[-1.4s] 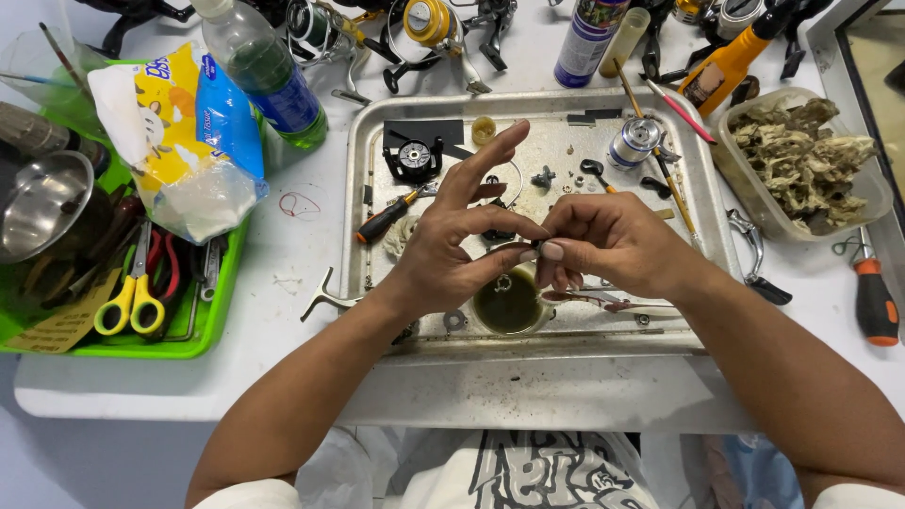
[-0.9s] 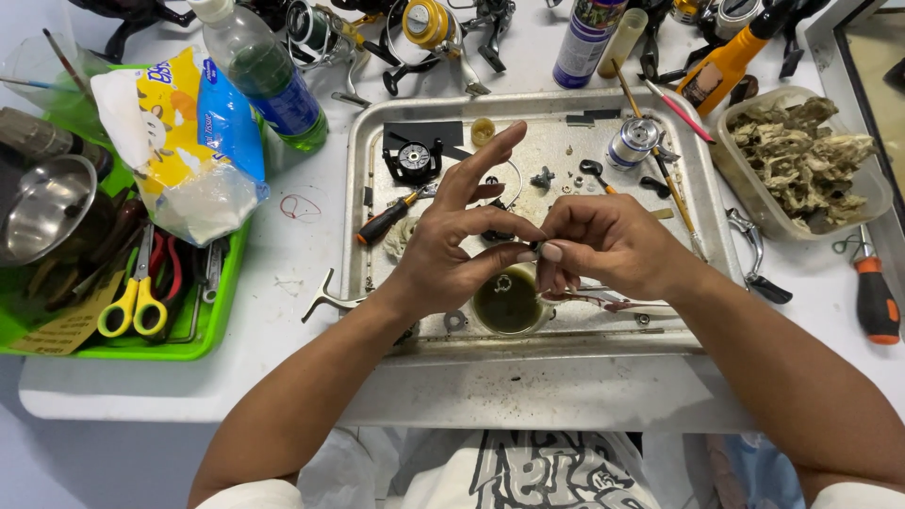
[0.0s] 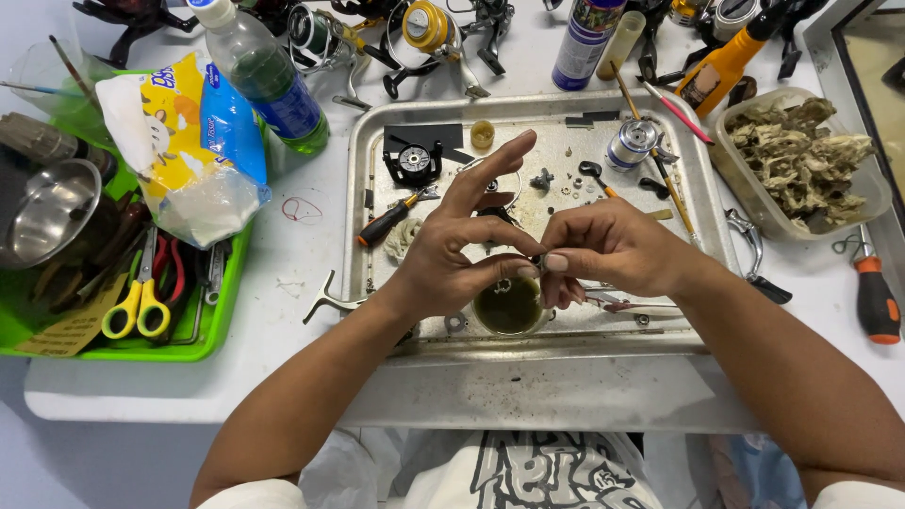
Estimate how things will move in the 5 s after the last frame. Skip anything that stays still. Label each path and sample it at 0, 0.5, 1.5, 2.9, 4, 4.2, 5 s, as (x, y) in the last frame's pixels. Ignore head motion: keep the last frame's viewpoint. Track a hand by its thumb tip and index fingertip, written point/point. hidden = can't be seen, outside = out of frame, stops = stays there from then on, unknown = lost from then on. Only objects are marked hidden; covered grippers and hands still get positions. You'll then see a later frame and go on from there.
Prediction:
small dark metal roller bearing: (539, 262) (537, 236) (528, 248) (532, 245) stops
left hand: (537, 270)/(541, 253) (537, 250)/(546, 213) (533, 247)/(549, 239) (527, 251)/(546, 238) (525, 246)/(540, 230) (529, 254)/(541, 241) (531, 252)/(536, 233)
right hand: (546, 263)/(542, 276) (547, 234)/(537, 250) (537, 252)/(534, 250) (544, 251)/(547, 256) (545, 244)/(522, 238) (545, 255)/(526, 245) (541, 246)/(538, 255)

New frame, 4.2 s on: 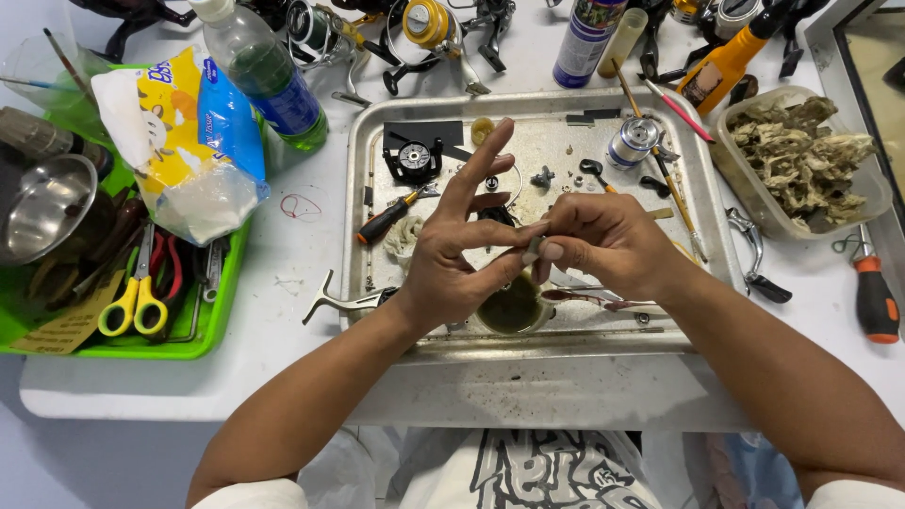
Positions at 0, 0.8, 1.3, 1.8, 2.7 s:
left hand: (531, 254)/(544, 240) (533, 251)/(539, 232) (527, 239)/(533, 219) (534, 249)/(538, 225) (531, 245)/(540, 225)

